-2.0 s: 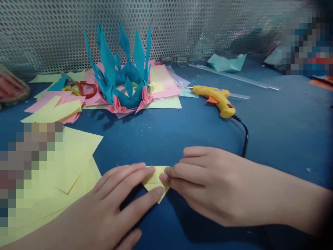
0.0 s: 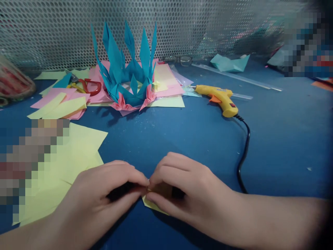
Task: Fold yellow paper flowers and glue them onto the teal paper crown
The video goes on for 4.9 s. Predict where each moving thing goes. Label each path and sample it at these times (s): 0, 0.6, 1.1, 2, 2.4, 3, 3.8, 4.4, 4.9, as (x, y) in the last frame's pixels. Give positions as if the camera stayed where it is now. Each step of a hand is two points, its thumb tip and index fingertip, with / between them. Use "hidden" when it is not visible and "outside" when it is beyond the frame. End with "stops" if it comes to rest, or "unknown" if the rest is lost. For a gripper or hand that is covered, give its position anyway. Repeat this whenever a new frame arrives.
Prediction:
small folded yellow paper: (155, 198) (152, 171) (152, 167) (152, 167) (156, 171) (157, 170) stops
left hand: (141, 182)/(148, 189) (140, 174)/(147, 183) (122, 195)/(147, 184) (124, 205)/(150, 192) (136, 208)/(151, 199) (127, 200)/(156, 195) (128, 197)/(158, 185) (124, 196)/(159, 184) (127, 196)/(160, 186)
right hand: (147, 192)/(152, 193) (153, 176)/(151, 185) (157, 183)/(152, 183) (166, 184)/(151, 186) (159, 164)/(147, 163) (160, 164)/(153, 168) (164, 161)/(158, 169) (166, 164)/(160, 170) (165, 167)/(164, 171)

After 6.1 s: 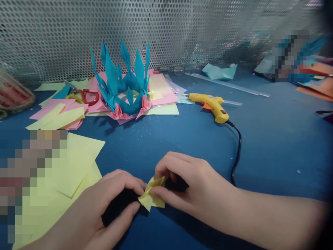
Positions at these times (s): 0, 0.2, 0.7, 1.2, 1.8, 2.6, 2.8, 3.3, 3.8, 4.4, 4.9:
small folded yellow paper: (151, 194) (151, 193) (147, 181) (146, 175) (146, 174) (143, 194) (142, 192) (141, 183) (142, 181) (151, 175) (153, 167)
left hand: (133, 194)/(145, 196) (134, 193)/(139, 180) (132, 182)/(125, 154) (136, 174)/(129, 157) (142, 181)/(132, 152) (149, 196)/(149, 175) (149, 196)/(143, 187) (149, 185)/(144, 186) (138, 173)/(136, 151) (139, 182)/(148, 185) (150, 209)/(163, 183)
right hand: (156, 186)/(162, 185) (154, 188)/(162, 188) (147, 180)/(152, 181) (149, 171)/(148, 169) (148, 171)/(150, 169) (151, 195)/(154, 203) (147, 194)/(148, 189) (142, 195)/(142, 179) (151, 177)/(142, 162) (159, 165)/(150, 165) (160, 163)/(151, 161)

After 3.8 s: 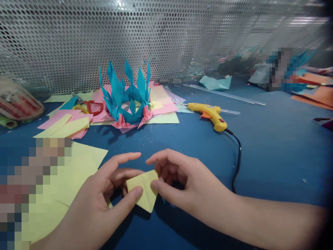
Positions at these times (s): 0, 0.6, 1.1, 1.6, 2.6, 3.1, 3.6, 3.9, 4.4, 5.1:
small folded yellow paper: (145, 190) (154, 184) (155, 176) (155, 176) (155, 176) (155, 176) (154, 178) (155, 178) (155, 179) (156, 181)
left hand: (141, 182)/(138, 160) (141, 192)/(151, 194) (154, 220)/(165, 192) (150, 227)/(164, 198) (142, 229)/(162, 191) (142, 230)/(162, 192) (145, 233)/(162, 194) (145, 228)/(162, 193) (136, 209)/(155, 193) (131, 208)/(150, 202)
right hand: (153, 185)/(145, 171) (162, 174)/(152, 174) (162, 172)/(153, 169) (169, 171)/(158, 166) (169, 179)/(168, 202) (168, 179)/(170, 201) (167, 175)/(180, 187) (167, 173)/(173, 185) (166, 171)/(163, 181) (166, 183)/(170, 198)

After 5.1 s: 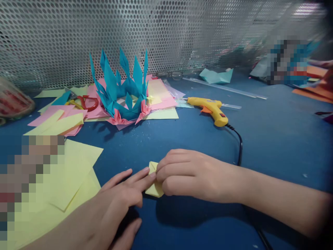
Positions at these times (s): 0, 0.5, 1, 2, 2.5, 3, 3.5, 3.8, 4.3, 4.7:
left hand: (128, 209)/(148, 203) (127, 194)/(134, 181) (125, 200)/(153, 186) (122, 207)/(155, 195) (122, 208)/(155, 195) (124, 205)/(156, 195) (127, 206)/(157, 193) (125, 206)/(152, 189) (126, 209)/(154, 193) (125, 209)/(154, 192)
right hand: (165, 182)/(169, 198) (157, 196)/(155, 198) (166, 197)/(157, 198) (162, 178)/(165, 185) (162, 179)/(166, 184) (164, 170)/(165, 181) (166, 179)/(159, 185) (161, 180)/(157, 187) (167, 183)/(160, 193) (167, 186)/(163, 194)

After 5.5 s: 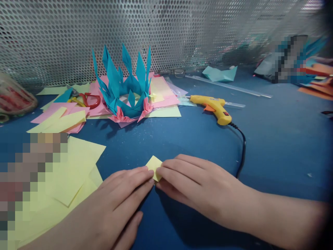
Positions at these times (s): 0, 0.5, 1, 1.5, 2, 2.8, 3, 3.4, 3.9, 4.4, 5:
small folded yellow paper: (155, 169) (155, 171) (155, 173) (155, 174) (155, 172) (159, 175) (158, 176) (158, 177) (162, 176) (165, 178) (164, 175)
left hand: (130, 202)/(158, 182) (130, 202)/(157, 188) (130, 201)/(158, 189) (132, 202)/(159, 189) (133, 207)/(162, 194) (130, 205)/(162, 195) (132, 203)/(163, 198) (130, 204)/(162, 197) (128, 202)/(163, 188) (128, 210)/(162, 194) (131, 210)/(164, 187)
right hand: (162, 179)/(165, 186) (174, 181)/(170, 193) (164, 174)/(165, 183) (165, 175)/(160, 181) (163, 180)/(162, 189) (166, 199)/(154, 180) (166, 190)/(154, 175) (168, 175)/(163, 176) (165, 177)/(160, 181) (160, 177)/(162, 184) (167, 164)/(158, 161)

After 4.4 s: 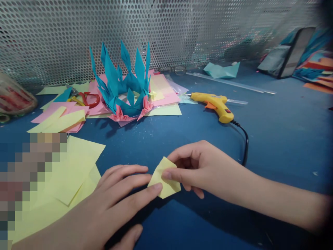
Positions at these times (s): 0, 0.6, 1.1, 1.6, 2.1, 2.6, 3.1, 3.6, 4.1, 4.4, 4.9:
small folded yellow paper: (165, 178) (164, 174) (165, 182) (165, 185) (166, 187) (164, 186) (163, 183) (163, 187) (160, 184) (159, 181) (159, 178)
left hand: (127, 210)/(161, 194) (130, 209)/(163, 187) (130, 207)/(163, 191) (130, 207)/(162, 192) (131, 206)/(162, 190) (130, 206)/(162, 190) (131, 205)/(162, 189) (129, 205)/(160, 186) (130, 203)/(155, 177) (133, 206)/(152, 173) (131, 205)/(156, 186)
right hand: (160, 176)/(162, 184) (167, 163)/(158, 160) (165, 170)/(159, 167) (167, 173)/(161, 175) (171, 177)/(170, 186) (172, 181)/(176, 192) (182, 183)/(178, 198) (162, 190)/(168, 190) (171, 183)/(165, 186) (173, 177)/(163, 184) (168, 187)/(168, 184)

